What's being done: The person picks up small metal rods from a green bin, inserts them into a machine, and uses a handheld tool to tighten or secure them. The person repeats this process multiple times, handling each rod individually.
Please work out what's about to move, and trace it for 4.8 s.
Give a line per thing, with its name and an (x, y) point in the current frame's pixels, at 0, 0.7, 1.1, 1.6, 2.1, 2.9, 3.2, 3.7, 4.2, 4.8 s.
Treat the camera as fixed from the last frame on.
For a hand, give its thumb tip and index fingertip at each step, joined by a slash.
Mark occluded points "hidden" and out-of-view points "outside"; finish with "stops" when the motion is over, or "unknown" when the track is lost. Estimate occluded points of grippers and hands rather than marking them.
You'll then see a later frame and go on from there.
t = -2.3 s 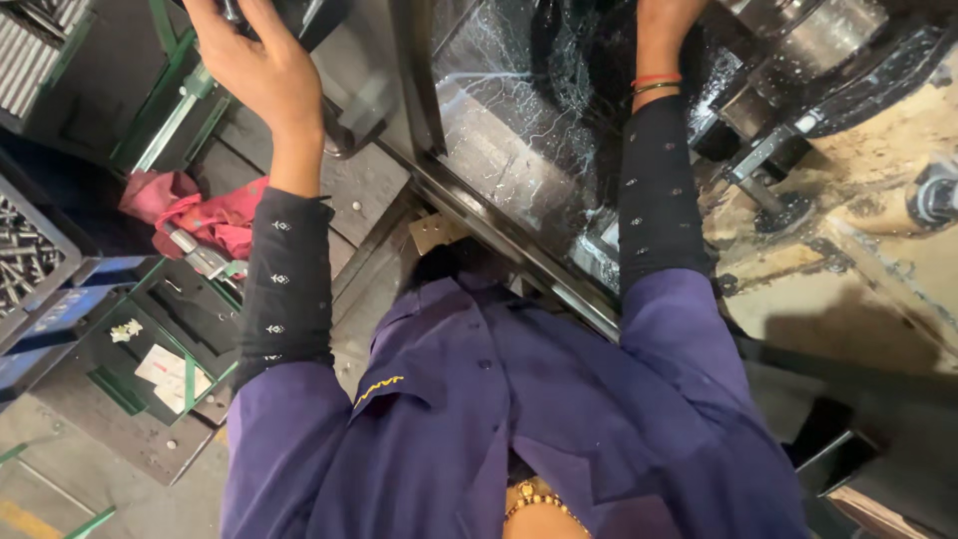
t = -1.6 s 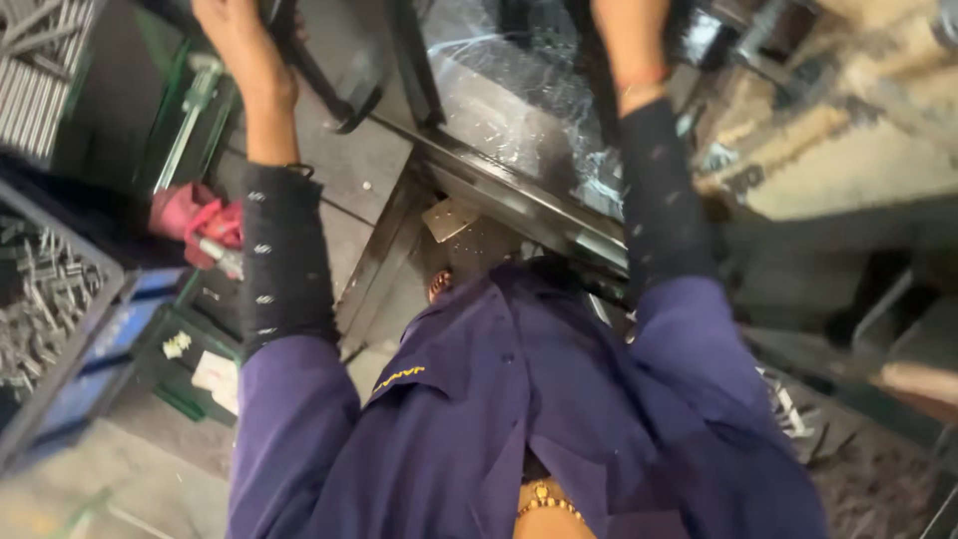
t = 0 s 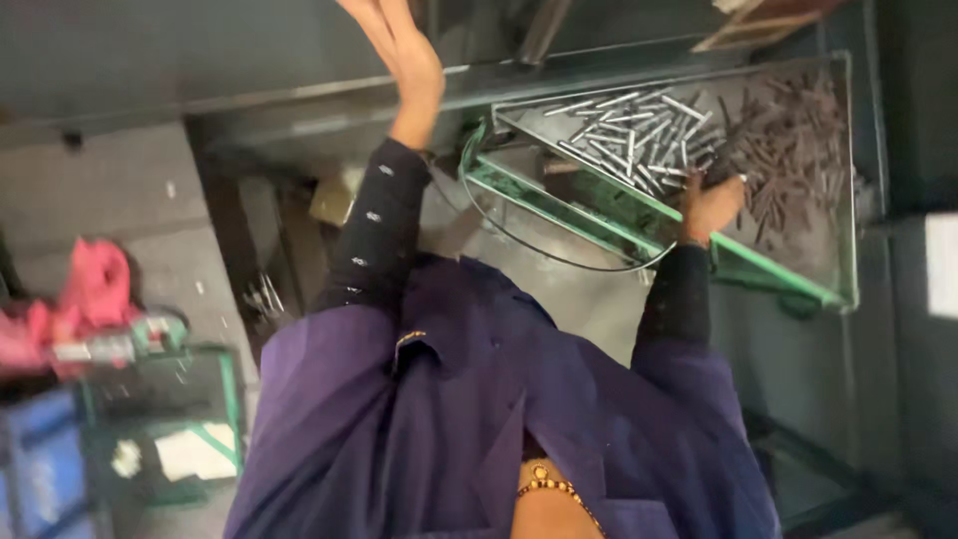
black air blow gun with hose: (724, 162) (513, 253) (514, 245) (516, 251) (512, 263) (524, 272) (525, 281) (529, 289) (742, 151) (717, 213)
shiny collared metal rod: hidden (407, 164) (426, 163) (428, 170) (421, 179) (432, 189) (426, 187) (429, 192) (447, 195) (488, 215)
left hand: outside (384, 141)/(420, 138) (400, 141)/(434, 137) (406, 149)/(439, 151) (399, 157)/(435, 155) (420, 170)/(442, 167) (417, 170)/(429, 162) (412, 171)/(445, 175) (435, 185)/(457, 183) (468, 193)/(488, 194)
right hand: (689, 149)/(752, 149) (534, 270)/(547, 252) (530, 257)/(546, 243) (532, 259)/(549, 244) (528, 267)/(543, 251) (535, 276)/(549, 261) (533, 282)/(549, 268) (538, 288)/(553, 272) (706, 125)/(760, 123) (543, 216)/(549, 182)

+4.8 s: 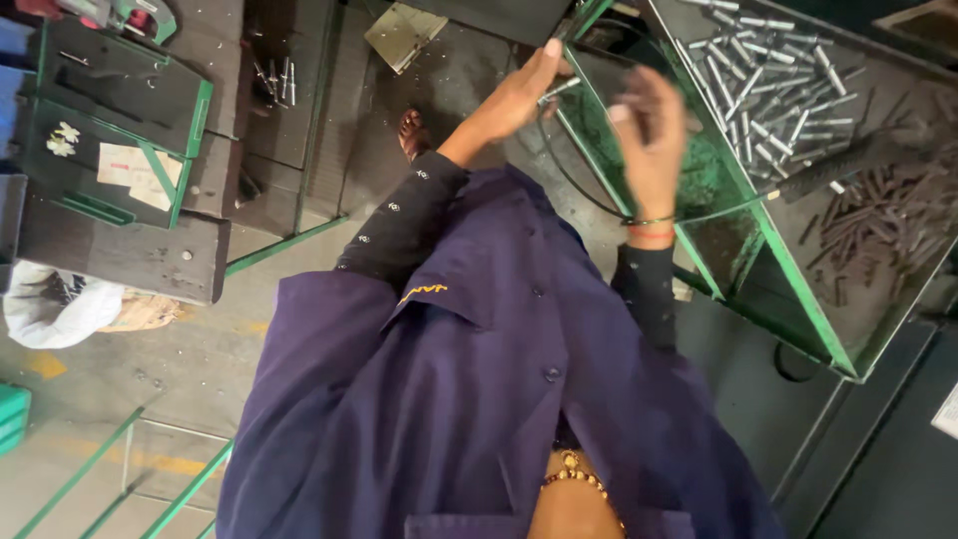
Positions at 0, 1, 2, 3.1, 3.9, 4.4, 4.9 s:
shiny collared metal rod: (557, 91) (585, 111) (619, 124) (624, 130) (624, 150) (626, 122) (610, 119)
left hand: (552, 46)/(568, 71) (580, 127)/(591, 101) (606, 136)/(622, 114) (616, 139)/(636, 101) (610, 159)/(634, 127) (634, 127)/(627, 101) (637, 111)/(634, 85)
right hand: (617, 117)/(645, 79) (604, 122)/(614, 111) (631, 143)/(649, 129) (632, 144)/(651, 132) (630, 170)/(655, 160) (663, 141)/(675, 119) (610, 138)/(631, 114)

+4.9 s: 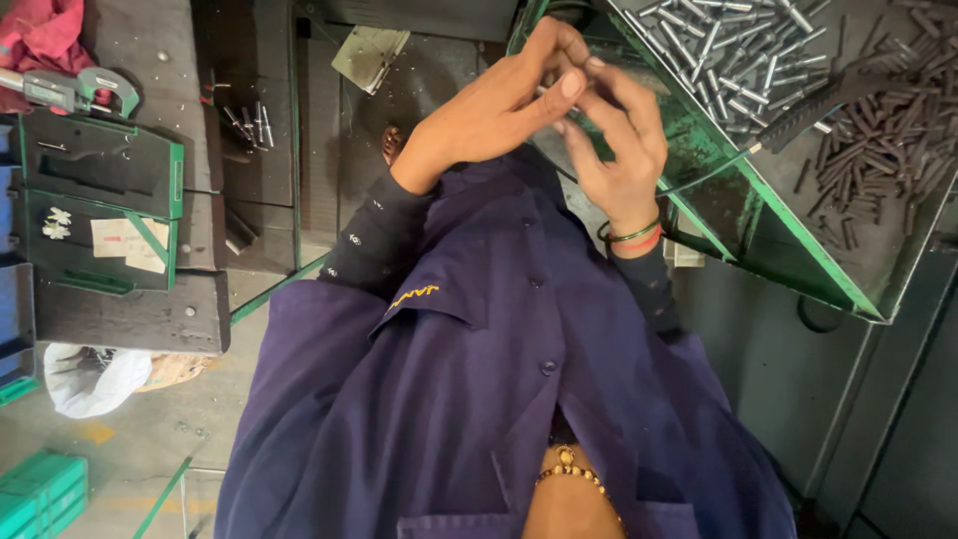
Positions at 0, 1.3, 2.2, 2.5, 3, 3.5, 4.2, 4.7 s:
shiny collared metal rod: (557, 99) (817, 285) (675, 369) (622, 371) (651, 184) (837, 192) outside outside
left hand: (578, 86)/(575, 60) (598, 172)/(609, 158) (583, 247)/(591, 249) (554, 267)/(560, 268) (603, 151)/(563, 162) (740, 165)/(741, 157) (723, 157)/(737, 136) (755, 206)/(753, 183)
right hand: (563, 118)/(577, 90) (638, 184)/(645, 173) (610, 271)/(615, 276) (569, 289)/(578, 297) (583, 254)/(594, 259) (700, 351)/(715, 350) (842, 219)/(875, 200) (881, 174)/(925, 132)

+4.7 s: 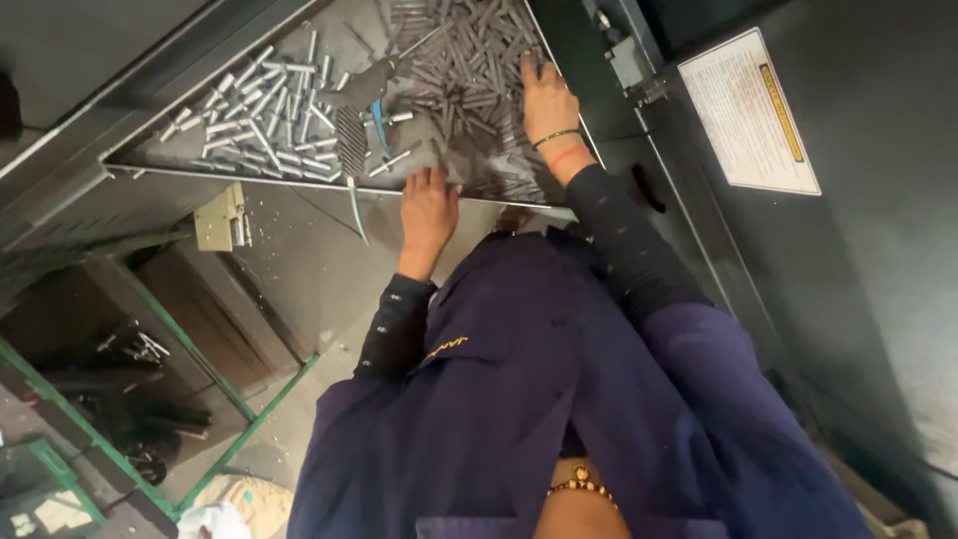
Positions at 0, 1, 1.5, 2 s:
dark unmachined metal rod: hidden (672, 358) (669, 409) (945, 486)
sliding machine door with window and caution label: hidden (824, 180) (877, 189) outside
right hand: (529, 84)/(520, 32) (657, 361)/(687, 355) (659, 405)/(685, 422) (935, 484)/outside

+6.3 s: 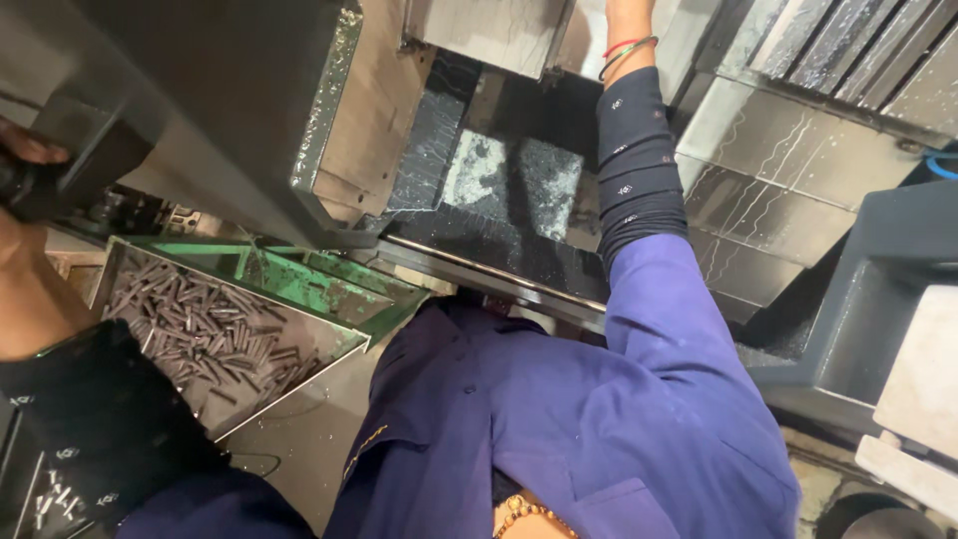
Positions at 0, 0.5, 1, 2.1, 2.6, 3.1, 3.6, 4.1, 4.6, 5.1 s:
black air blow gun with hose: hidden hidden hidden hidden hidden (159, 440) (159, 440) (140, 401) outside outside
partly machined metal rod: hidden hidden (679, 194) (680, 454) (670, 397) (654, 314) outside outside outside outside
sliding machine door with window and caution label: (180, 105) (179, 103) (203, 123) (480, 281) (526, 258) (527, 248) hidden hidden hidden hidden
left hand: outside/(42, 160) outside/(47, 148) (55, 82)/(78, 110) (741, 367)/(666, 329) (794, 420)/(709, 386) (675, 339)/(627, 296) outside outside outside outside

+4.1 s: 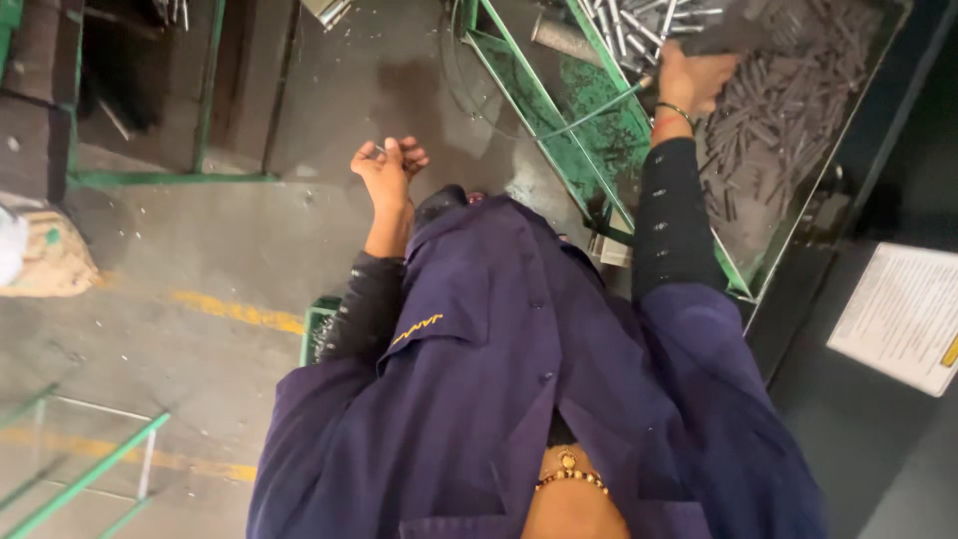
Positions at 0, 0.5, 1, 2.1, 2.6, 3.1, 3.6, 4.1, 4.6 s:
black air blow gun with hose: (718, 42) (503, 167) (485, 183) (672, 153) (704, 138) (734, 124) stops
shiny collared metal rod: (663, 108) (663, 108) (663, 108) (663, 108) (663, 108) (691, 84) (524, 152) (210, 58) outside
partly machined metal rod: (380, 153) (364, 75) (378, 75) (387, 94) (432, 128) (423, 169) (503, 175) (359, 99) (410, 95)
left hand: (391, 127)/(371, 129) (339, 37)/(358, 24) (359, 27)/(372, 31) (389, 38)/(399, 41) (434, 81)/(449, 94) (422, 127)/(436, 137) (517, 166)/(517, 166) (228, 62)/(231, 81) outside
right hand: (667, 26)/(763, 43) (517, 189)/(523, 155) (502, 206)/(493, 168) (644, 122)/(675, 116) unknown

